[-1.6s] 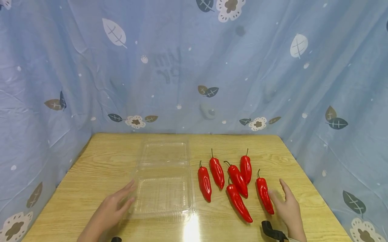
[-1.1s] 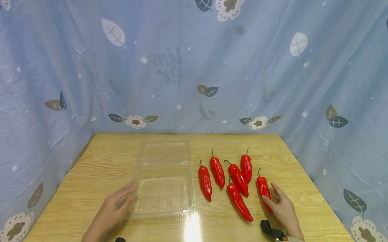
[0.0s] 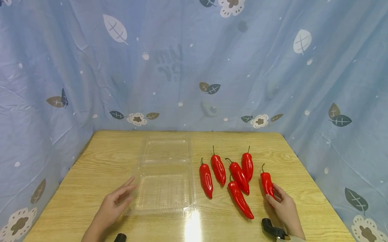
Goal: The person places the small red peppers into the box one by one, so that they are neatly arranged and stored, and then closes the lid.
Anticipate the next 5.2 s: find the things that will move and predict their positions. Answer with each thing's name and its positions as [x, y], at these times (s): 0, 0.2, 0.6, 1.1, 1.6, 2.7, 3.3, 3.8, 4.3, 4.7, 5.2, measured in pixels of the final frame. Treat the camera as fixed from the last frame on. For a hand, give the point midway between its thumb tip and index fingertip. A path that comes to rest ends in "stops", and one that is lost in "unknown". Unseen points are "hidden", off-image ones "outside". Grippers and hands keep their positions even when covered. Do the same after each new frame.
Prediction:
red pepper: [268, 188] [269, 185] [268, 184] [262, 182] [249, 179] [210, 172] [187, 175] [173, 182] [163, 189] [163, 197] [164, 203]
right hand: [271, 190] [273, 187] [272, 186] [266, 185] [254, 182] [216, 176] [191, 179] [177, 185] [167, 192] [168, 200] [169, 204]

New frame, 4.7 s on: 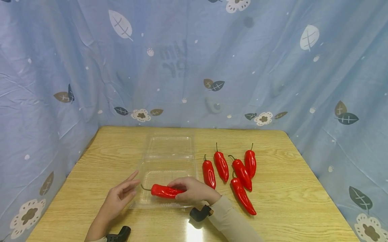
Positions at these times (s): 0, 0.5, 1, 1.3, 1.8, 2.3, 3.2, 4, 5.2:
right hand: [171, 195] [173, 199] [173, 200] [172, 196] [172, 183] [183, 177] [221, 173] [249, 169] [255, 162]

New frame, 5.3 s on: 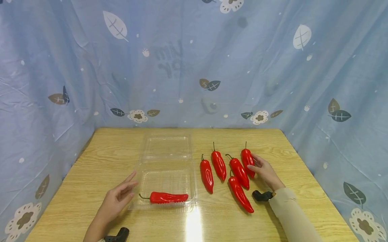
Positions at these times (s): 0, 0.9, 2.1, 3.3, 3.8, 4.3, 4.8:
red pepper: [248, 162] [251, 163] [259, 169] [233, 171] [211, 174] [196, 175] [183, 173]
right hand: [251, 160] [254, 162] [262, 166] [237, 168] [214, 173] [197, 173] [185, 172]

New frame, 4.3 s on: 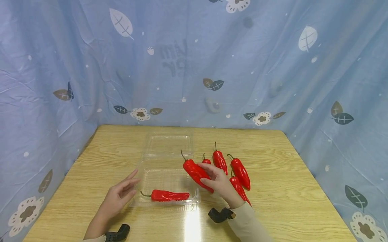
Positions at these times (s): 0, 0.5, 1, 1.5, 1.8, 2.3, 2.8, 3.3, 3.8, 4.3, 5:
red pepper: [198, 174] [185, 171] [176, 174] [172, 177] [172, 180] [172, 182] [172, 185] stops
right hand: [199, 173] [187, 171] [178, 173] [173, 176] [173, 179] [172, 182] [172, 185] [172, 185] [173, 183] [172, 180] [179, 169]

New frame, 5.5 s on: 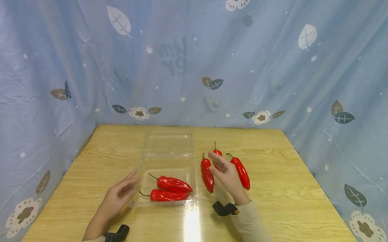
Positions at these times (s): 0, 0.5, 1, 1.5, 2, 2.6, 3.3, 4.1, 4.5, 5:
right hand: [210, 161] [241, 160] [254, 167] [248, 171] [244, 172] [243, 174] [245, 173] [247, 172] [249, 172] [252, 172]

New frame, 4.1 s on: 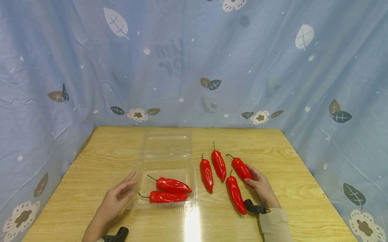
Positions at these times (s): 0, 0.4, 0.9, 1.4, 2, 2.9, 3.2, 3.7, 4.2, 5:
red pepper: [243, 171] [244, 171] [247, 170] [244, 169] [233, 167] [197, 166] [189, 166] [182, 168] [175, 170] [174, 173]
right hand: [247, 172] [248, 172] [251, 172] [249, 172] [239, 170] [201, 168] [193, 167] [185, 169] [178, 171] [176, 172]

